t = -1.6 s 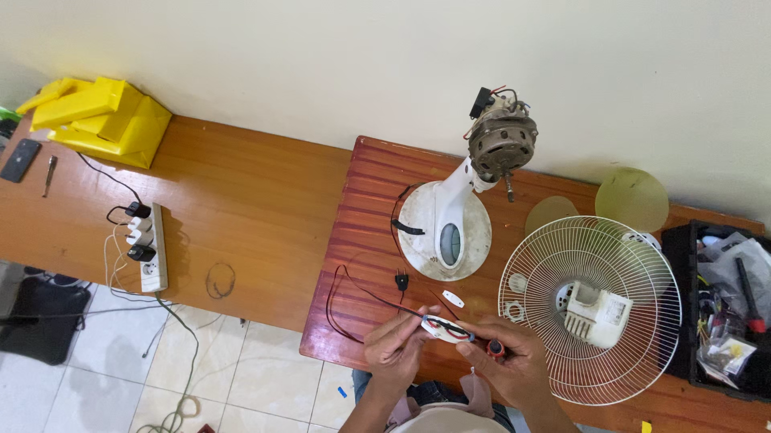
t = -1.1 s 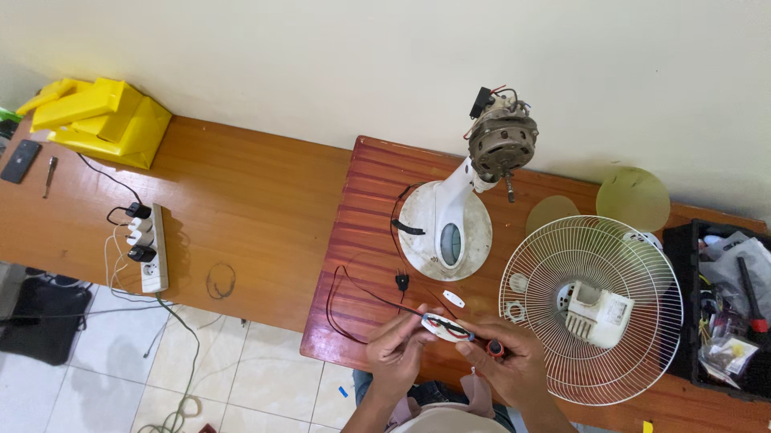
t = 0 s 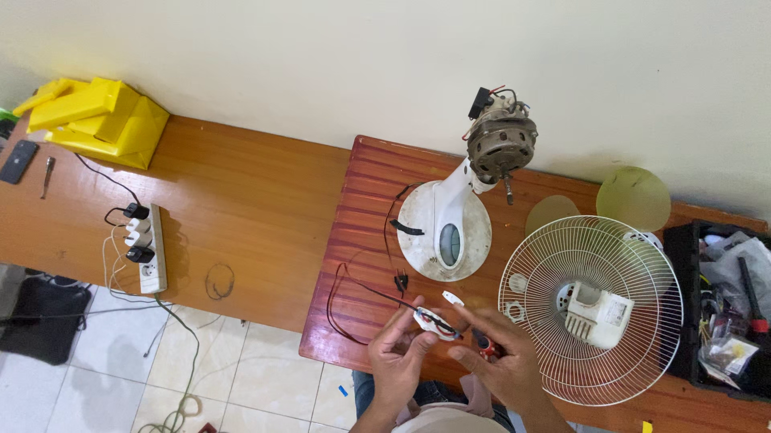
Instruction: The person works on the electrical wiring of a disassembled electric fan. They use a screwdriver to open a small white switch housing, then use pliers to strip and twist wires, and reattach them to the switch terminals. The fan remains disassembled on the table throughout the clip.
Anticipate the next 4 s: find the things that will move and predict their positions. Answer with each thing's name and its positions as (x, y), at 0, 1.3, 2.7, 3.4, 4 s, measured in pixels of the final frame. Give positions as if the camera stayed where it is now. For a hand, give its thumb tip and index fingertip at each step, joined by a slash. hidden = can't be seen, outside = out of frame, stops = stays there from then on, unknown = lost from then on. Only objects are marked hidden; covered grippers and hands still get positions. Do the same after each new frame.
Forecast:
small white switch housing: (434, 324) (437, 344) (435, 345) (440, 347) (442, 350)
screwdriver with red, white and blue handle: (484, 344) (480, 349) (485, 353) (483, 381) (490, 377)
red and black power cord with plug: (349, 298) (345, 305) (351, 300) (345, 322) (342, 332)
left hand: (435, 335)/(420, 297) (433, 351)/(433, 315) (436, 355)/(431, 316) (427, 358)/(422, 342) (437, 370)/(424, 353)
right hand: (452, 354)/(457, 312) (456, 351)/(444, 329) (453, 359)/(450, 340) (454, 374)/(451, 356) (455, 378)/(460, 354)

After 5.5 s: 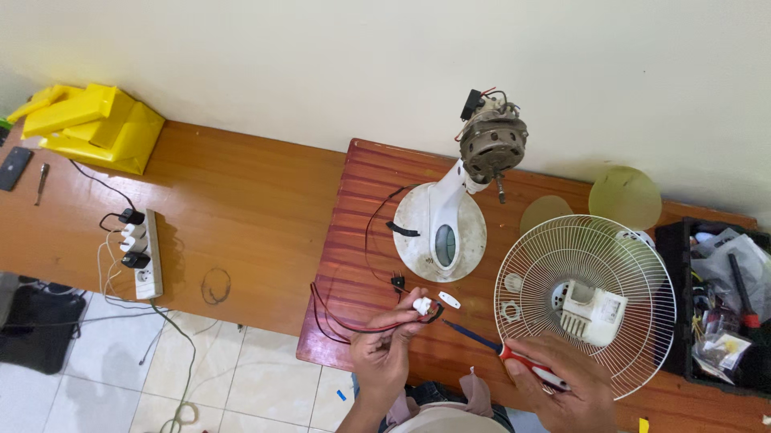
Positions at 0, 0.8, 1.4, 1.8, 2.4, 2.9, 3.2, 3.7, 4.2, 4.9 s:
small white switch housing: (423, 307) (429, 316) (426, 314) (424, 312) (425, 307) (427, 311) (426, 312) (427, 313) (427, 314) (434, 322)
screwdriver with red, white and blue handle: (505, 352) (500, 347) (494, 350) (489, 349) (484, 347) (490, 354) (490, 358) (490, 356) (490, 358) (513, 353)
red and black power cord with plug: (339, 320) (336, 334) (336, 335) (335, 340) (334, 349) (334, 352) (335, 350) (336, 347) (336, 345) (340, 334)
left hand: (416, 323)/(415, 313) (413, 328)/(420, 322) (412, 326)/(415, 321) (419, 323)/(414, 318) (415, 316)/(415, 308) (418, 321)/(412, 319) (417, 322)/(411, 323) (421, 328)/(414, 327) (423, 331)/(415, 328) (432, 343)/(415, 335)
right hand: (507, 363)/(511, 337) (515, 352)/(504, 341) (501, 363)/(500, 335) (504, 356)/(491, 342) (491, 363)/(491, 334) (496, 357)/(498, 338) (486, 374)/(501, 350) (502, 361)/(496, 352) (506, 361)/(490, 355) (514, 360)/(503, 343)

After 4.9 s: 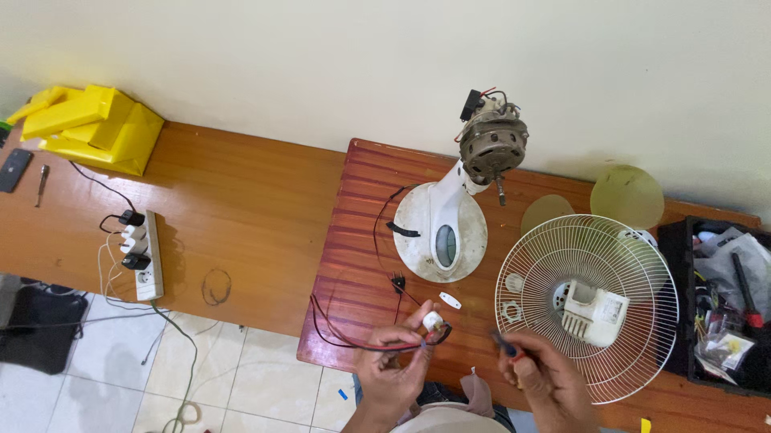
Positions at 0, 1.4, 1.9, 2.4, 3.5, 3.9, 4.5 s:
small white switch housing: (432, 322) (435, 334) (437, 334) (442, 334) (453, 334) (429, 332) (434, 333)
screwdriver with red, white and blue handle: (512, 352) (493, 346) (485, 370) (488, 367) (494, 349) (511, 382) (507, 376)
red and black power cord with plug: (339, 334) (345, 316) (341, 327) (346, 321) (345, 355) (336, 358) (337, 366)
left hand: (431, 343)/(413, 335) (430, 356)/(409, 336) (430, 356)/(417, 333) (432, 356)/(428, 330) (447, 353)/(443, 339) (428, 348)/(418, 341) (429, 344)/(424, 342)
right hand: (513, 359)/(502, 343) (468, 347)/(460, 337) (457, 377)/(457, 349) (465, 376)/(460, 348) (472, 359)/(475, 332) (518, 384)/(515, 356) (515, 385)/(510, 349)

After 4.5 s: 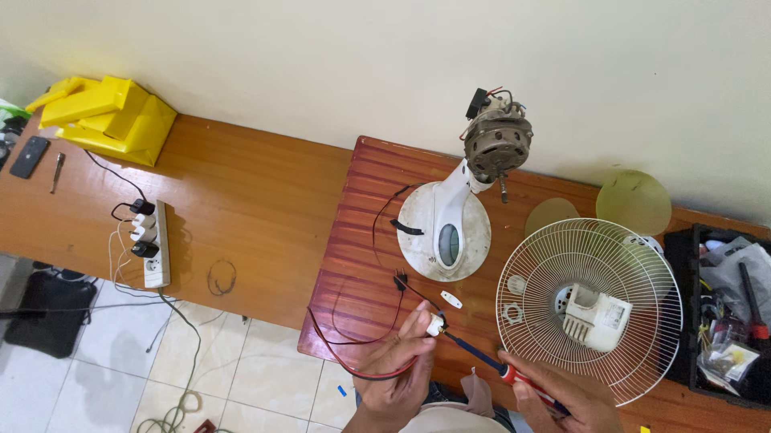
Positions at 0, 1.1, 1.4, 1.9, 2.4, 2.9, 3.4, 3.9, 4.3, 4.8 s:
small white switch housing: (435, 325) (429, 326) (437, 331) (448, 329) (454, 322) (456, 322) (456, 328) (454, 325) (457, 332) (451, 325)
screwdriver with red, white and blue handle: (507, 373) (512, 370) (518, 371) (490, 353) (487, 367) (481, 354) (481, 356) (479, 359) stops
red and black power cord with plug: (339, 352) (340, 327) (340, 330) (345, 327) (350, 316) (350, 310) (356, 301) (360, 298) (365, 296) (371, 295)
left hand: (430, 336)/(425, 333) (418, 342)/(411, 331) (423, 349)/(419, 336) (440, 365)/(434, 352) (446, 362)/(448, 347) (441, 347)/(449, 331) (442, 348)/(453, 339) (440, 353)/(451, 340) (444, 351)/(452, 350) (442, 344)/(446, 348)
right hand: (515, 382)/(511, 346) (518, 380)/(512, 353) (495, 369)/(502, 350) (461, 360)/(467, 336) (461, 370)/(462, 333) (461, 357)/(464, 336) (457, 364)/(461, 343) (456, 374)/(447, 342) (460, 373)/(460, 356) (457, 371)/(455, 351)

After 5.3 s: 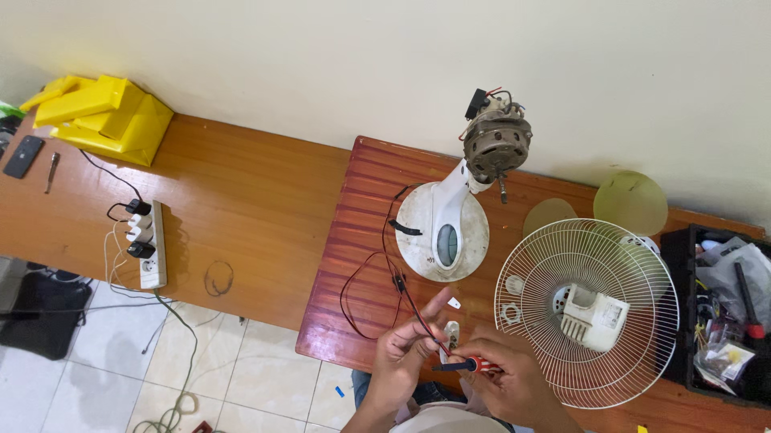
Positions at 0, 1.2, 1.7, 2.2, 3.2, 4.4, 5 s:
small white switch housing: (451, 334) (454, 333) (454, 333) (452, 322) (464, 289) stops
screwdriver with red, white and blue handle: (475, 364) (500, 342) (499, 350) (516, 322) (460, 313) stops
red and black power cord with plug: (373, 295) (358, 303) (357, 307) (360, 305) (408, 286) (412, 292) (413, 298)
left hand: (439, 339)/(445, 341) (459, 356)/(457, 343) (456, 347)/(455, 337) (452, 327)/(447, 319) (452, 297)/(450, 298) stops
right hand: (459, 375)/(455, 356) (476, 349)/(476, 351) (471, 356)/(470, 335) (494, 316)/(489, 321) (574, 320)/(573, 313) (720, 330)/(718, 326) (726, 337)/(761, 332)

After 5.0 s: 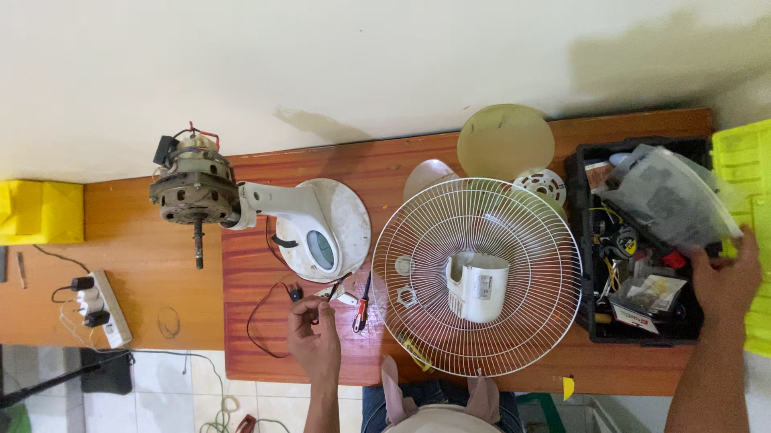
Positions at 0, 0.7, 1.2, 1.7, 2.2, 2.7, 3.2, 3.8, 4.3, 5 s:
small white switch housing: (330, 292) (333, 295) (358, 305) (337, 331) (266, 398) (239, 399) (230, 399) (226, 400) (244, 406) hidden
red and black power cord with plug: (272, 316) (270, 322) (273, 322) (257, 328) (201, 358) (184, 362) (174, 364) (171, 366) (184, 363) (181, 363)
black-handled scissors: hidden hidden (681, 223) (426, 367) (333, 410) (332, 399) (343, 402) (345, 402) (350, 406) (341, 409)
clear plastic zip bag: (675, 198) (615, 223) (596, 226) stops
left hand: (325, 304)/(321, 304) (328, 308)/(324, 308) (352, 325)/(347, 317) (339, 360)/(332, 352) (283, 414)/(272, 405) (268, 410)/(247, 399) (261, 407)/(238, 416) (259, 406)/(237, 414) (279, 429)/(255, 425) outside
right hand: (701, 249)/(744, 234) (649, 245)/(641, 238) (673, 226)/(678, 236) (419, 388)/(432, 355) outside/(346, 409) (322, 428)/(343, 400) (338, 425)/(352, 395) (337, 426)/(358, 401) (345, 431)/(363, 399) (354, 427)/(357, 388)

